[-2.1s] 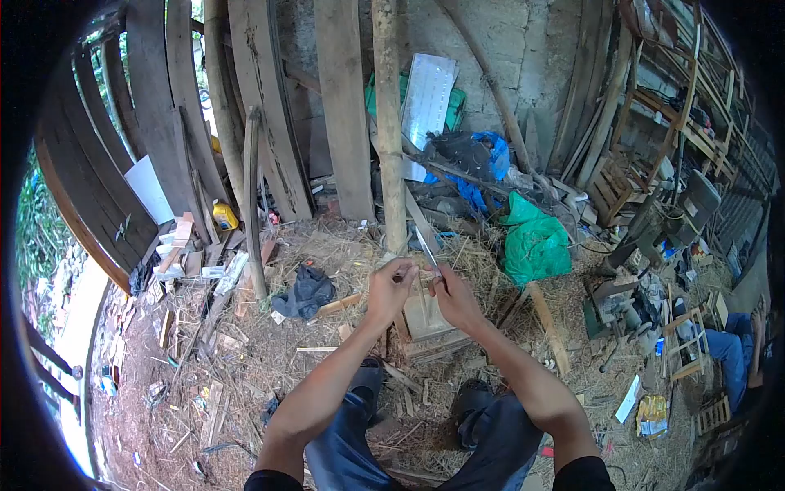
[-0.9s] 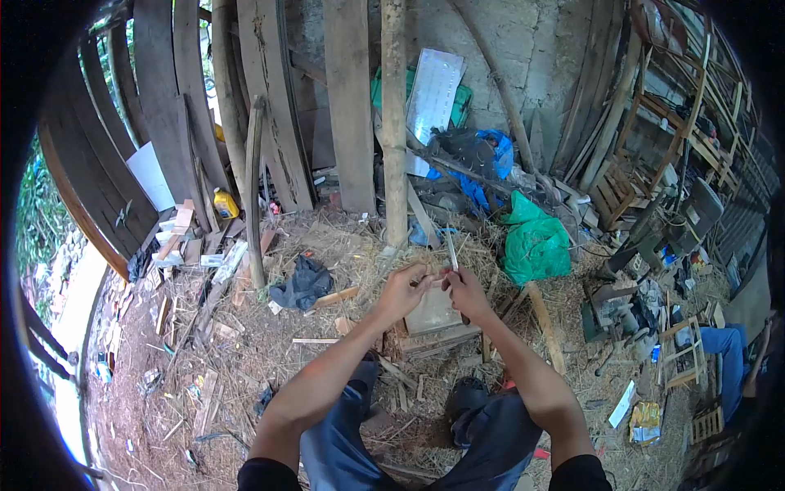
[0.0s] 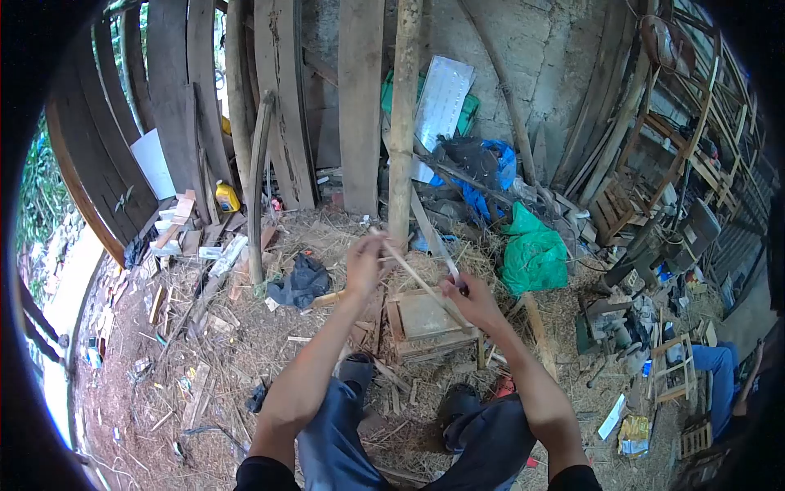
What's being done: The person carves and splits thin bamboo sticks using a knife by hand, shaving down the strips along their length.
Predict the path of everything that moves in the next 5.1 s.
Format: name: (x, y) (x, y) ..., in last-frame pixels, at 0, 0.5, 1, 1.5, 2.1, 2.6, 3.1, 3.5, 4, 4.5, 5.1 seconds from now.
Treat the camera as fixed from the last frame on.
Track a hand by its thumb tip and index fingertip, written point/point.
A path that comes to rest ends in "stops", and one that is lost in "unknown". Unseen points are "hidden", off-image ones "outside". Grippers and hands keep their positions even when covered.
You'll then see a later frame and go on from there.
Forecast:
knife with dark handle: (453, 269) (454, 273) (464, 259) (455, 255) (441, 257) (442, 255) (448, 257) (445, 268) (437, 283) (438, 270) (431, 289)
thin bamboo stick: (421, 281) (408, 263) (443, 265) (447, 274) (428, 275) (435, 275) (448, 274) (438, 272) (434, 314) (429, 292) (429, 290)
left hand: (384, 241)/(394, 238) (366, 256)/(354, 238) (439, 277)/(440, 281) (441, 278)/(444, 267) (428, 280)/(430, 272) (433, 278)/(431, 273) (442, 283)/(441, 280) (433, 274)/(436, 265) (410, 280)/(406, 274) (425, 292)/(428, 289) (434, 272)/(434, 266)
right hand: (451, 281)/(450, 280) (443, 285)/(441, 296) (463, 271)/(453, 264) (459, 280)/(451, 263) (443, 278)/(439, 259) (444, 281)/(446, 258) (449, 283)/(457, 263) (446, 281)/(458, 274) (438, 301)/(449, 297) (439, 291)/(449, 287) (427, 298)/(436, 291)

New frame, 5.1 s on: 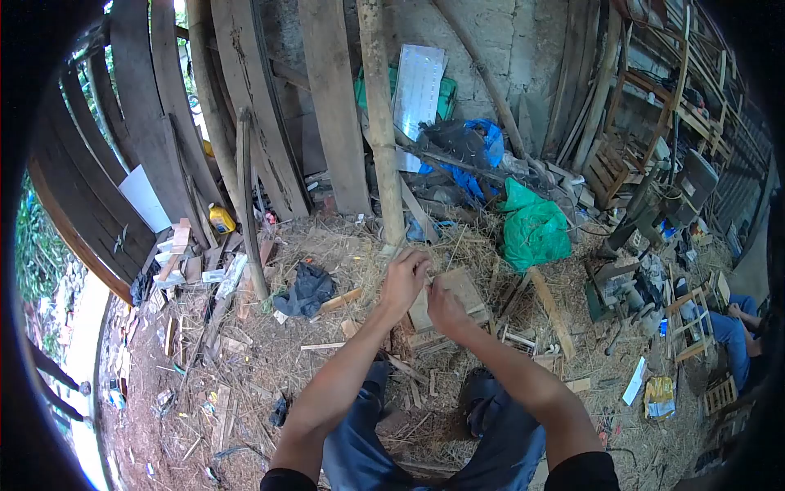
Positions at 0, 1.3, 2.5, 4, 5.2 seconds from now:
knife with dark handle: (430, 280) hidden (460, 250) (448, 268) (438, 272)
thin bamboo stick: (428, 281) (429, 290) (421, 276) (480, 227) (464, 251)
left hand: (429, 263)/(428, 256) (426, 247)/(423, 242) (388, 256)/(391, 273) (452, 271)/(459, 276) (443, 292)/(450, 305)
right hand: (427, 289)/(436, 281) (423, 319)/(429, 323) (456, 290)/(468, 282) (462, 273)/(465, 266) (464, 261)/(468, 270)

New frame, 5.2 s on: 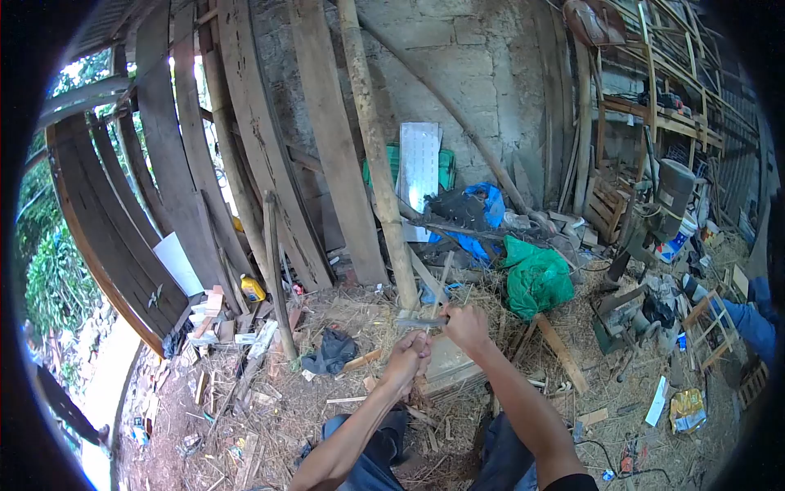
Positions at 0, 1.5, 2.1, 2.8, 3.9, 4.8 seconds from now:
knife with dark handle: (427, 322) (479, 285) (431, 319) (436, 325) (432, 330) (481, 290)
left hand: (423, 333)/(429, 343) (423, 329)/(433, 325) (425, 330)/(429, 323) (429, 336)/(434, 328) (436, 340)/(439, 331) (432, 341)/(435, 336)
right hand: (446, 310)/(452, 318) (471, 299)/(479, 303) (448, 303)/(459, 313) (452, 319)/(456, 320) (447, 321)/(454, 325) (488, 312)/(495, 305)

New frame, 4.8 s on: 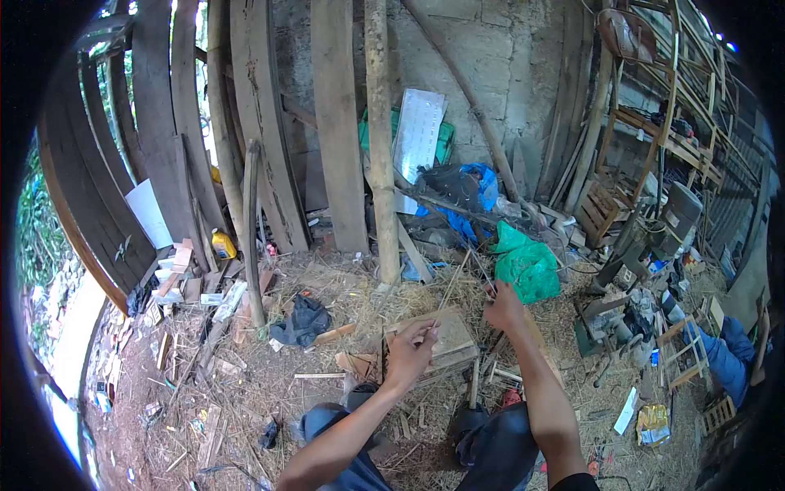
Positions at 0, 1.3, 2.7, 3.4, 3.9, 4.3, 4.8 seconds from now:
knife with dark handle: (486, 277) (498, 259) (515, 286) (434, 313) (462, 292) (455, 305) (465, 291)
thin bamboo stick: (446, 295) (449, 314) (447, 296) (449, 291) (448, 313) (442, 297) (445, 313)
left hand: (435, 330)/(437, 325) (433, 333)/(444, 329) (431, 335)/(441, 337) (430, 325)/(434, 333) (438, 336)/(443, 344) (430, 325)/(433, 325) (437, 332)/(442, 335)
right hand: (491, 302)/(499, 295) (474, 281)/(489, 269) (520, 302)/(527, 308) (457, 313)/(457, 314) (482, 296)/(490, 297) (469, 301)/(471, 303) (488, 296)/(492, 296)

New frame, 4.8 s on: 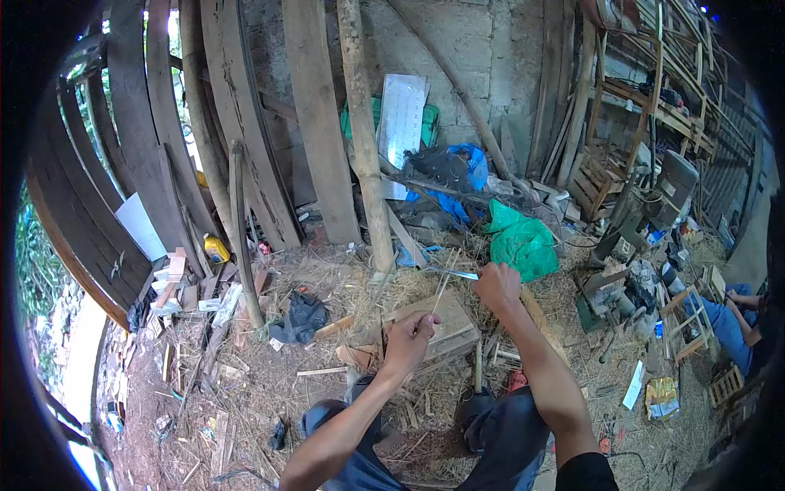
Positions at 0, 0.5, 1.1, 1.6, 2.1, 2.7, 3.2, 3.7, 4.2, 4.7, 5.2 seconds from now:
knife with dark handle: (459, 274) (470, 265) (477, 256) (421, 309) (475, 262) (473, 265) (427, 302) (453, 290) (468, 274) (461, 271) (500, 244)
thin bamboo stick: (438, 298) (435, 281) (438, 302) (438, 291) (446, 294) (444, 312) (439, 279) (442, 300) (441, 307) (442, 314) (441, 307)
left hand: (431, 319)/(437, 322) (426, 314)/(437, 318) (428, 330)/(432, 337) (425, 313)/(430, 324) (432, 323)/(436, 336) (436, 329)/(441, 341) (425, 311)/(432, 320) (430, 319)/(434, 330) (430, 322)/(436, 332) (436, 326)/(441, 337) (423, 327)/(431, 338)
right hand: (482, 277)/(487, 277) (477, 272)/(480, 277) (493, 275)/(500, 279) (442, 301)/(445, 301) (485, 273)/(495, 274) (482, 269)/(489, 274) (448, 294)/(453, 292) (462, 288)/(467, 291) (486, 277)/(494, 279) (471, 272)/(476, 277) (477, 257)/(467, 267)

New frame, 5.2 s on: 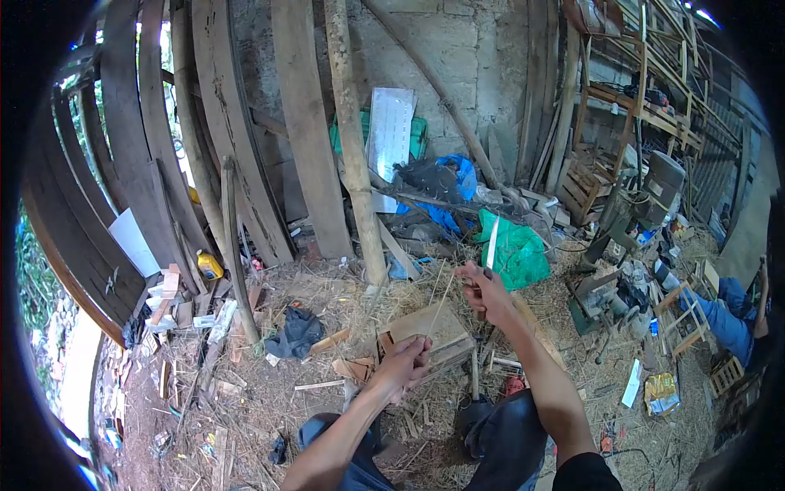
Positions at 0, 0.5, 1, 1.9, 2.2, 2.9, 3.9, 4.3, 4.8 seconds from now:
knife with dark handle: (491, 253) (452, 293) (449, 280) (484, 273) (433, 306) (472, 238) (431, 283) (429, 299) (453, 258)
thin bamboo stick: (435, 317) (420, 327) (428, 329) (433, 336) (424, 334) (419, 333) (397, 287) (453, 253) (448, 274)
left hand: (419, 337)/(426, 347) (419, 327)/(431, 316) (424, 330)/(434, 314) (433, 341)/(445, 327) (427, 328)/(435, 314) (418, 326)/(427, 331) (392, 281)/(401, 278) (430, 305)/(439, 311) (435, 309)/(444, 318)
right hand: (468, 266)/(459, 277) (444, 294)/(448, 298) (465, 284)/(469, 284) (496, 277)/(500, 285) (446, 300)/(454, 303) (443, 267)/(438, 267) (434, 296)/(442, 305) (434, 297)/(442, 296) (473, 259)/(479, 258)

